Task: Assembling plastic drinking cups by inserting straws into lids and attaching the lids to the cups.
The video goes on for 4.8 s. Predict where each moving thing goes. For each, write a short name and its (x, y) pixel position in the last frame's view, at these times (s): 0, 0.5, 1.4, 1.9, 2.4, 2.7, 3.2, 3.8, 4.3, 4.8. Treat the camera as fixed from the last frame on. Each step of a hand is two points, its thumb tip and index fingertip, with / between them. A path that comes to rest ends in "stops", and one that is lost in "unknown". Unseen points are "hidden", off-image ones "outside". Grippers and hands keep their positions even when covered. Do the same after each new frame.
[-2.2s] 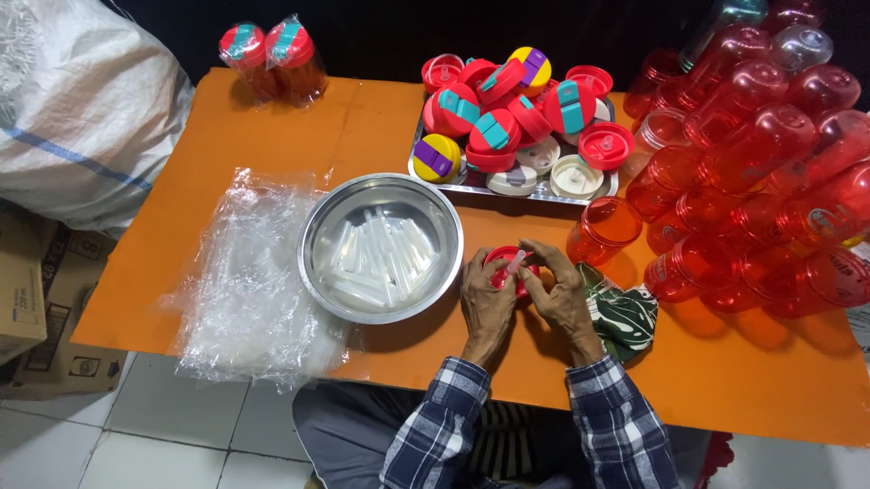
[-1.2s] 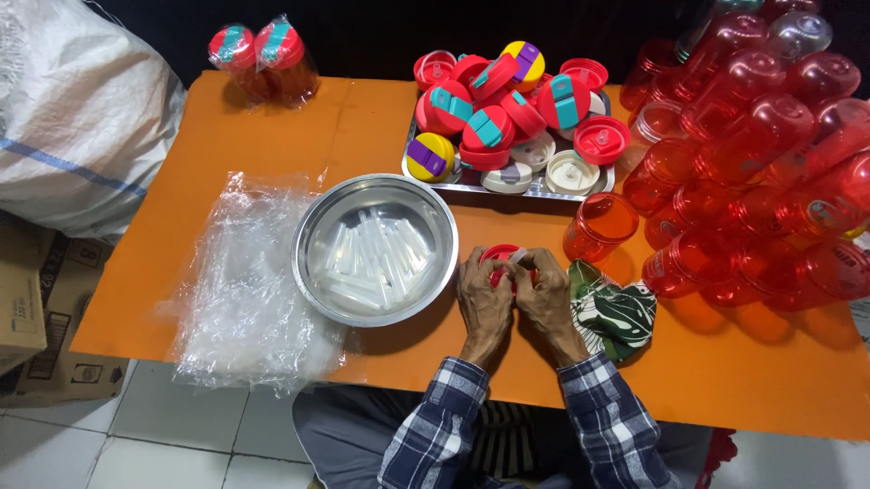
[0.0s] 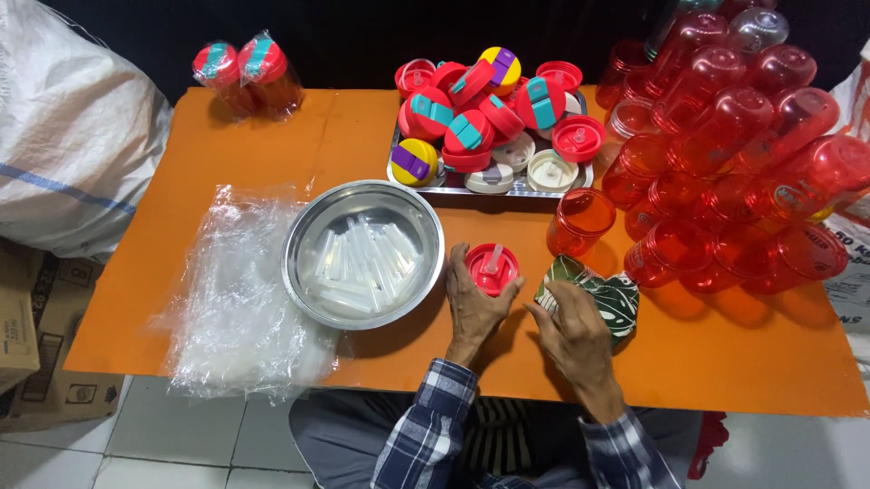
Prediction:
red lid with teal flip tab: (491, 269) (495, 273) (474, 319) (472, 343) (468, 343) (466, 340) (462, 338) (470, 348) (471, 334) (479, 328)
clear plastic straw: (495, 258) (499, 259) (473, 283) (494, 303) (507, 302) (503, 302) (503, 315) (509, 356) (494, 311) (515, 297)
green and white leaf-print cloth: (600, 299) (591, 294) (555, 321) (480, 301) (473, 308) (486, 303) (556, 282) (492, 351) (567, 299) (520, 284)
left hand: (521, 283)/(467, 246) (519, 296)/(473, 251) (477, 335)/(455, 294) (486, 366)/(449, 312) (500, 368)/(438, 311) (497, 366)/(437, 309) (464, 355)/(444, 307) (430, 326)/(480, 305) (428, 330)/(459, 305) (491, 354)/(448, 300)
right hand: (527, 310)/(545, 285) (563, 330)/(584, 297) (558, 331)/(559, 308) (518, 323)/(500, 307) (529, 329)/(504, 311) (531, 325)/(512, 305) (569, 309)/(570, 282) (527, 350)/(507, 329) (580, 312)/(585, 291) (545, 317)/(533, 300)

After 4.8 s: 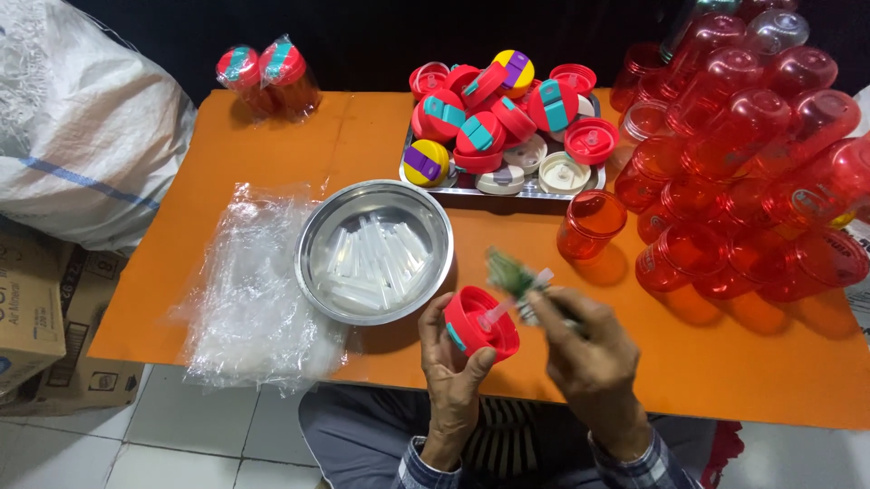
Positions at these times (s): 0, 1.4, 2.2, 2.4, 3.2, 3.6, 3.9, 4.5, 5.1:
red lid with teal flip tab: (480, 326) (482, 341) (480, 338) (490, 335) (486, 327) (489, 321) (498, 319) (532, 310) (627, 311)
clear plastic straw: (517, 296) (526, 311) (522, 292) (508, 312) (491, 291) (492, 283) (497, 282) (515, 273) (607, 266)
green and white leaf-print cloth: (519, 283) (508, 316) (491, 309) (533, 285) (594, 318) (607, 307) (603, 300) (613, 316) (613, 316)
left hand: (490, 352)/(450, 299) (479, 360)/(463, 302) (479, 342)/(461, 302) (485, 346)/(476, 309) (475, 333)/(479, 309) (476, 323)/(482, 307) (485, 321)/(492, 303) (510, 311)/(527, 303) (581, 279)/(531, 230)
right hand: (546, 317)/(532, 299) (532, 320)/(519, 316) (525, 338)/(516, 323) (551, 310)/(548, 289) (612, 320)/(618, 308) (605, 312)/(629, 295) (594, 309)/(615, 292) (511, 348)/(565, 294) (586, 326)/(676, 291)

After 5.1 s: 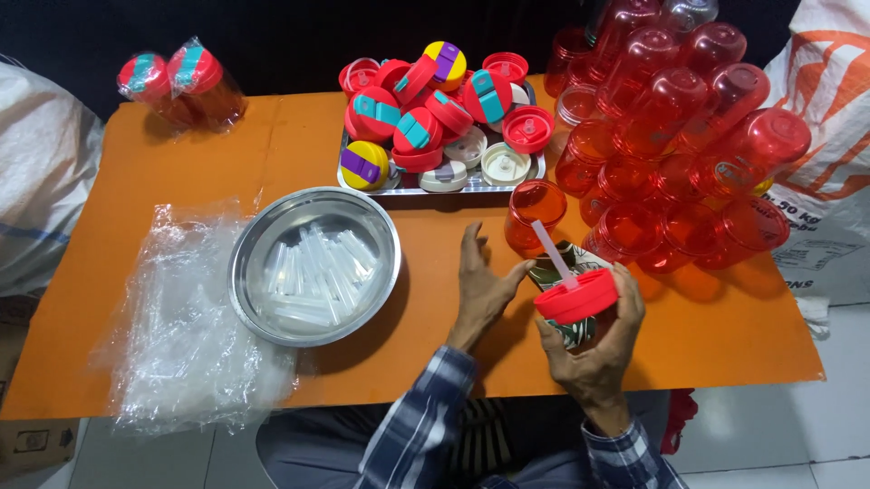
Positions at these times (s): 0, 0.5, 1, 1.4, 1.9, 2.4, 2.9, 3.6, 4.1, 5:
red lid with teal flip tab: (576, 297) (610, 270) (528, 222) (470, 216) (453, 228) stops
clear plastic straw: (553, 254) (575, 231) (483, 226) hidden hidden hidden hidden hidden hidden hidden
translucent red cup: (534, 217) (533, 211) (468, 238) (456, 251) (448, 257) stops
left hand: (533, 267)/(480, 222) (556, 232)/(517, 193) (496, 256)/(454, 217) (490, 263)/(444, 221) stops
right hand: (539, 317)/(620, 273) (572, 296)/(663, 242) (509, 252)/(535, 177) (461, 244)/(467, 181) (447, 251)/(448, 200) (448, 256)/(442, 203) (466, 264)/(436, 203) (440, 256)/(471, 203) (451, 258)/(453, 203) (447, 268)/(454, 197)

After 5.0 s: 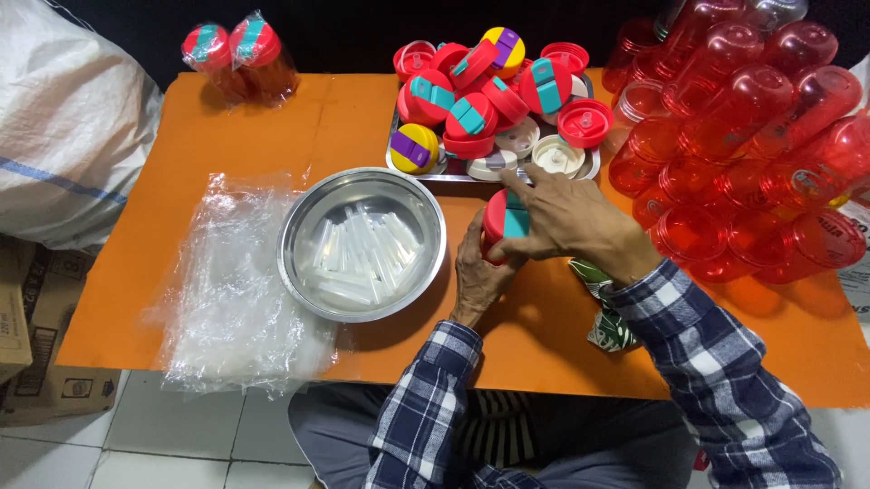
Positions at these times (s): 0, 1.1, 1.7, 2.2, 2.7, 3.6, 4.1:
right hand: (497, 254)/(509, 182) (497, 249)/(517, 196) (537, 254)/(490, 187) (487, 249)/(521, 183) (516, 256)/(491, 172) (511, 258)/(492, 165) (500, 263)/(498, 167)

